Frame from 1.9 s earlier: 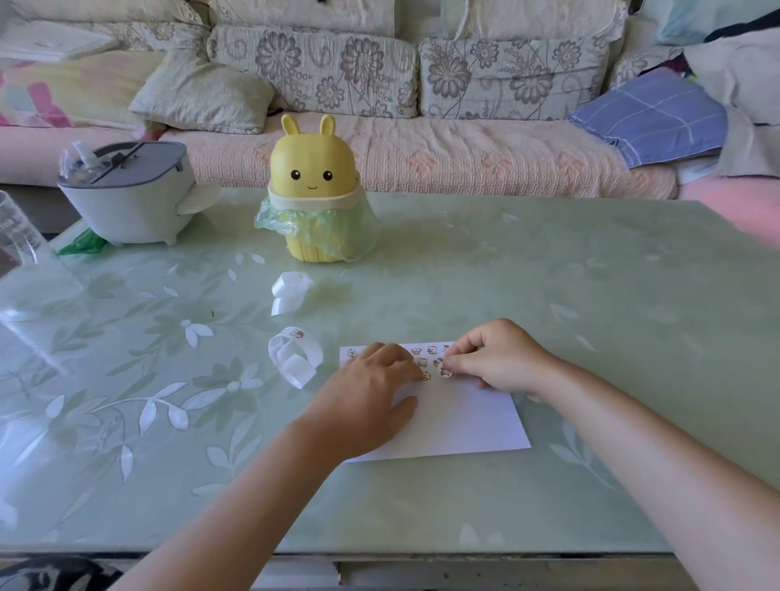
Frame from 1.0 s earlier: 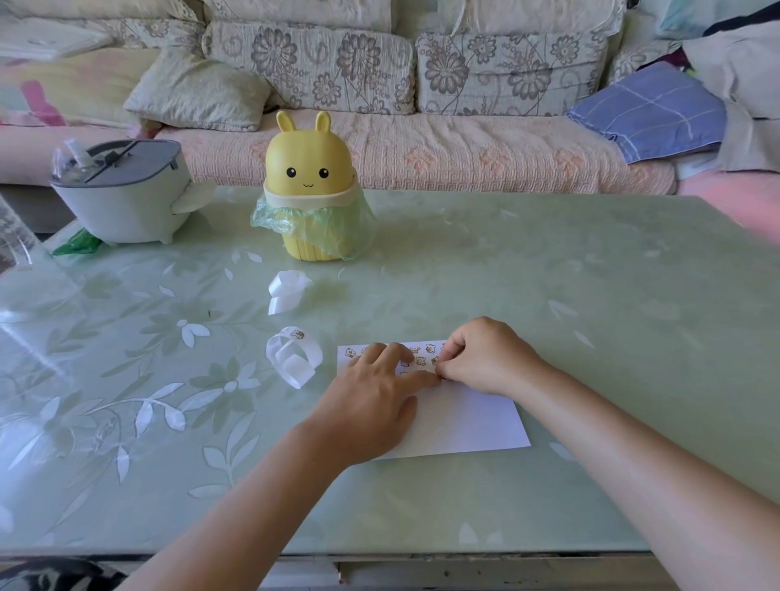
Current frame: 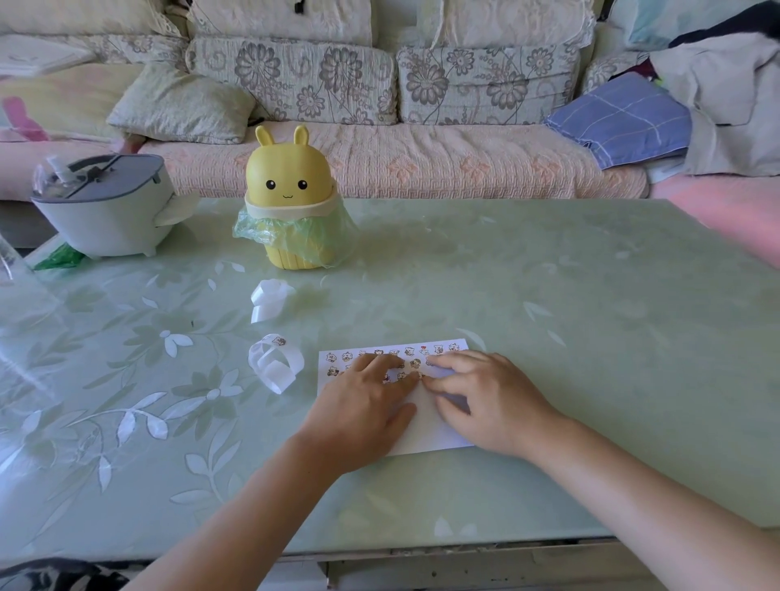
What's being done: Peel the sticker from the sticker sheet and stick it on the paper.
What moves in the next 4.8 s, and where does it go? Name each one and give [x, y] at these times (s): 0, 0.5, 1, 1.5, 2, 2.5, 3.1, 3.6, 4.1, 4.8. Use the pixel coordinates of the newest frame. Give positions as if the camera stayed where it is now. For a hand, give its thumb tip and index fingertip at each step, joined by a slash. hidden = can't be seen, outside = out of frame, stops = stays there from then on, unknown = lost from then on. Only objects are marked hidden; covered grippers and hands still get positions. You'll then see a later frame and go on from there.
white curled sticker strip: [275, 362] [275, 362] [293, 351] [287, 358] [275, 352] [271, 353] [270, 357] [265, 364] [262, 368] [285, 369]
small cartoon sticker: hidden hidden hidden [278, 348] [278, 348] [275, 348] [273, 349] [273, 346] [276, 347] [403, 356]
left hand: [410, 401]/[416, 379] [395, 395]/[407, 378] [302, 345]/[294, 340] [272, 360]/[266, 353] [256, 338]/[267, 348] [264, 335]/[273, 352] [266, 341]/[274, 361] [264, 334]/[273, 354] [251, 337]/[247, 369] [384, 373]/[390, 361]
right hand: [438, 397]/[425, 394] [433, 382]/[420, 382] [336, 337]/[328, 335] [287, 350]/[286, 357] [277, 342]/[284, 328] [274, 346]/[273, 340] [276, 344]/[273, 347] [278, 347]/[267, 344] [278, 343]/[282, 346] [409, 355]/[409, 354]

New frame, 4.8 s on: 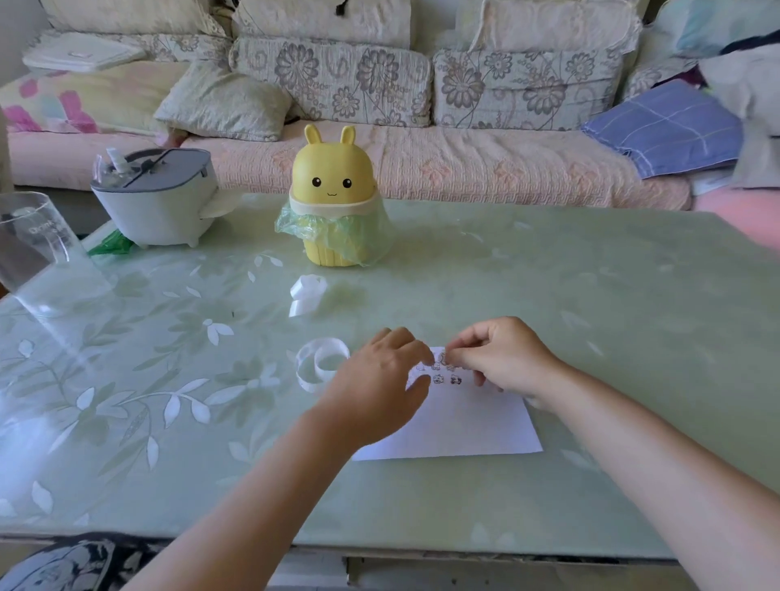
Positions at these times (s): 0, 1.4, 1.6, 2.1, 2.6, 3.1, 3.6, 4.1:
white curled sticker strip: [321, 363] [321, 363] [321, 363] [321, 363] [321, 363] [321, 363] [321, 363] [329, 339]
small cartoon sticker: [442, 358] [473, 376] stops
left hand: [424, 374]/[430, 362] [446, 400]/[465, 377] [446, 400]/[464, 378] [466, 401]/[469, 368] [465, 405]/[471, 379] [431, 387]/[431, 376] [348, 374]/[333, 368] [333, 360]/[340, 338]
right hand: [449, 358]/[449, 357] [476, 369]/[474, 367] [476, 366]/[489, 356] [496, 395]/[482, 380] [492, 406]/[479, 381] [465, 360]/[448, 359] [376, 347]/[366, 350] [347, 312]/[346, 325]

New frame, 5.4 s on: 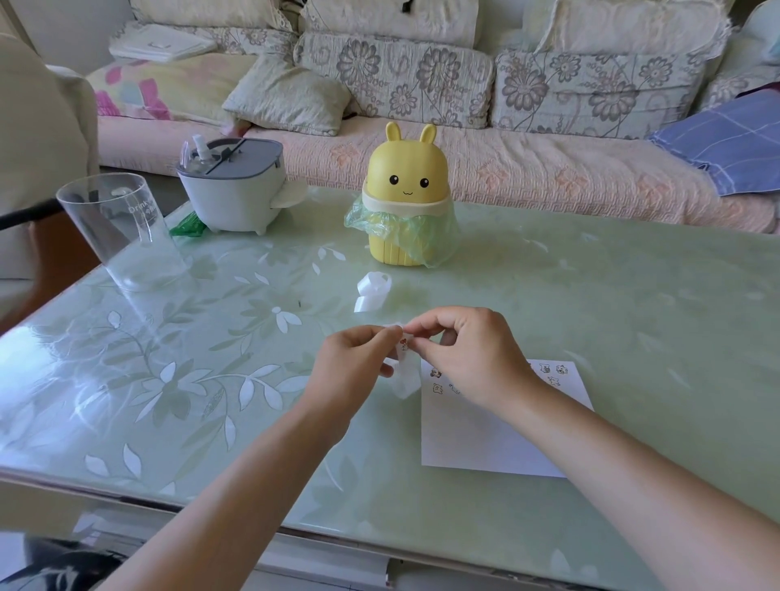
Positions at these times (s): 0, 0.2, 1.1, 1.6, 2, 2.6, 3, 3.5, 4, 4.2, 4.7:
white curled sticker strip: [403, 363] [400, 364] [392, 378] [405, 372] [417, 367] stops
small cartoon sticker: [402, 345] [402, 343] [405, 341] [487, 355] [565, 383] [565, 396] [559, 396] [565, 394] hidden hidden hidden
left hand: [398, 326]/[408, 346] [394, 329]/[403, 346] [380, 333]/[381, 363] [453, 340]/[445, 339] [523, 408]/[530, 394] [543, 425]/[548, 404] [545, 423]/[554, 395] [554, 417]/[555, 386] [564, 421]/[558, 389] [562, 429]/[567, 406] [536, 406]/[532, 394]
right hand: [409, 338]/[404, 332] [409, 339]/[401, 333] [409, 340]/[414, 343] [488, 352]/[489, 350] [564, 378]/[567, 383] [564, 387]/[565, 394] [563, 388]/[559, 390] [571, 385]/[568, 375] [594, 421]/[572, 410] [592, 412]/[570, 402] [574, 391]/[558, 393]

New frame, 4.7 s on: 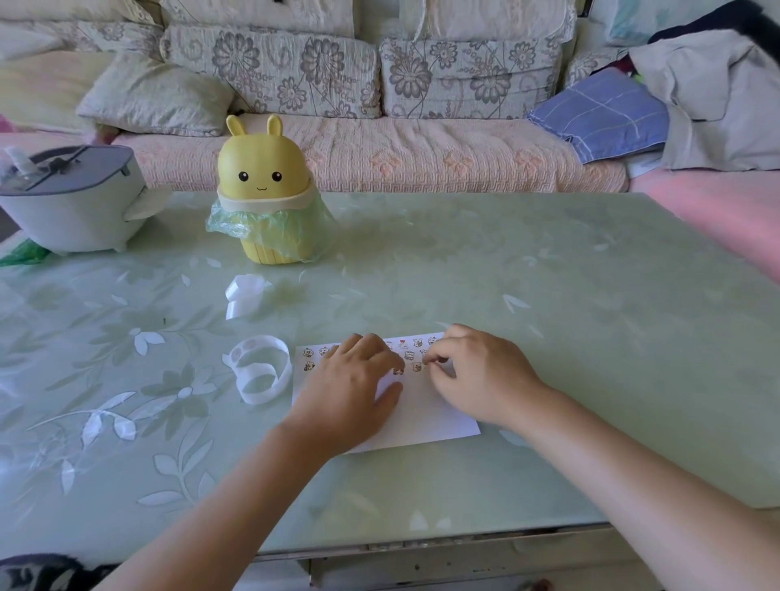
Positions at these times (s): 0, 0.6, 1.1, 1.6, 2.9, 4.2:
white curled sticker strip: [258, 368] [258, 368] [239, 346] [213, 377] [188, 377] [188, 377]
small cartoon sticker: hidden hidden [261, 340] [250, 351] [306, 376] [309, 394]
left hand: [396, 381]/[399, 370] [290, 370]/[274, 359] [253, 354]/[261, 342] [240, 332]/[249, 357] [233, 333]/[217, 350] [284, 414]/[304, 400]
right hand: [433, 360]/[423, 364] [313, 347]/[300, 348] [271, 328]/[271, 336] [253, 344]/[252, 324] [312, 371]/[312, 371] [308, 390]/[314, 379]

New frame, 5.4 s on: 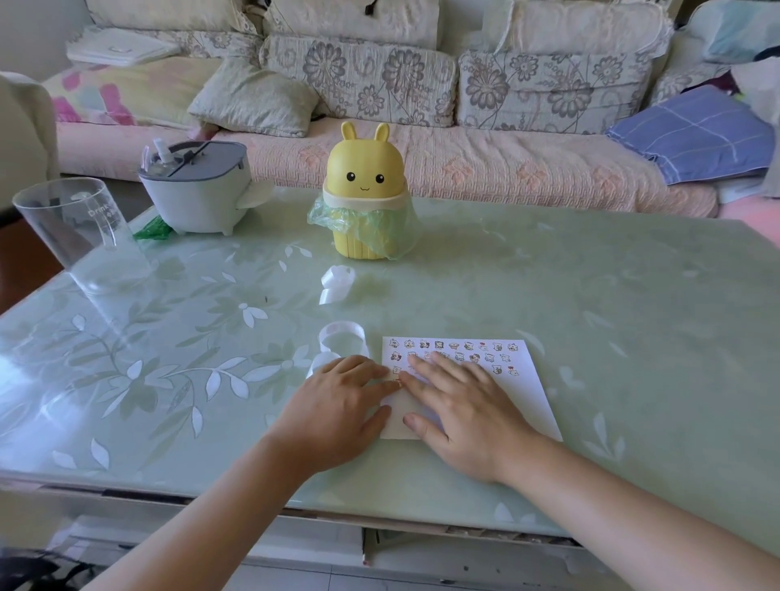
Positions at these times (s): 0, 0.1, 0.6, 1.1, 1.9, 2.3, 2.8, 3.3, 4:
small cartoon sticker: hidden hidden hidden hidden [345, 330] [344, 332] [342, 338] [342, 338] [413, 370]
left hand: [387, 406]/[394, 385] [388, 405]/[392, 379] [367, 355]/[367, 342] [348, 339]/[347, 349] [331, 315]/[341, 333] [334, 318]/[343, 339] [334, 328]/[342, 346] [332, 330]/[342, 346] [369, 338]/[372, 334]
right hand: [409, 414]/[401, 368] [408, 412]/[403, 371] [412, 364]/[403, 355] [383, 339]/[371, 341] [352, 328]/[354, 314] [348, 329]/[344, 319] [350, 337]/[341, 334] [346, 340]/[341, 338] [415, 367]/[416, 367]

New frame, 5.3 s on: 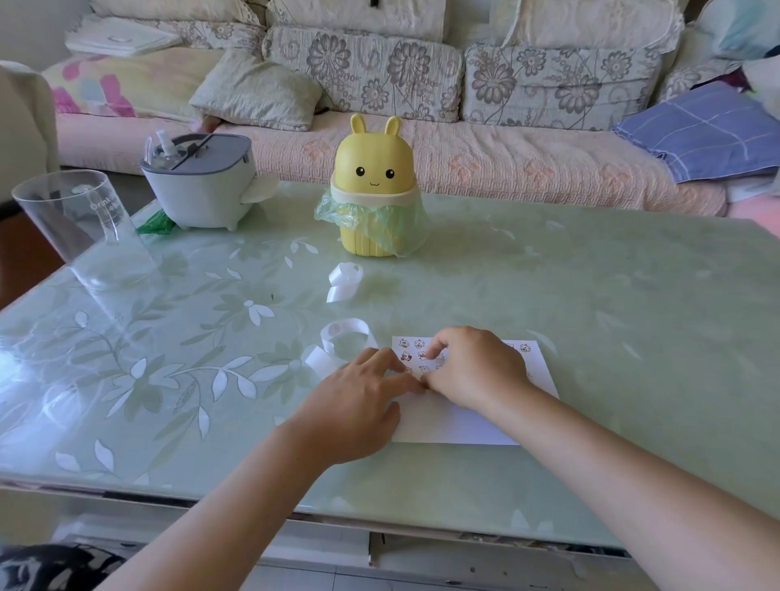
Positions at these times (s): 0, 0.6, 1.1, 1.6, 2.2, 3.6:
white curled sticker strip: [340, 344] [340, 344] [340, 344] [340, 344] [361, 328] [363, 375]
left hand: [390, 401]/[424, 386] [412, 408]/[417, 379] [413, 409]/[430, 390] [402, 373]/[407, 362] [365, 328]/[369, 327] [350, 316]/[362, 334]
right hand: [428, 372]/[429, 355] [436, 427]/[427, 370] [441, 403]/[429, 374] [441, 375]/[427, 370] [404, 324]/[397, 337] [364, 333]/[356, 322]

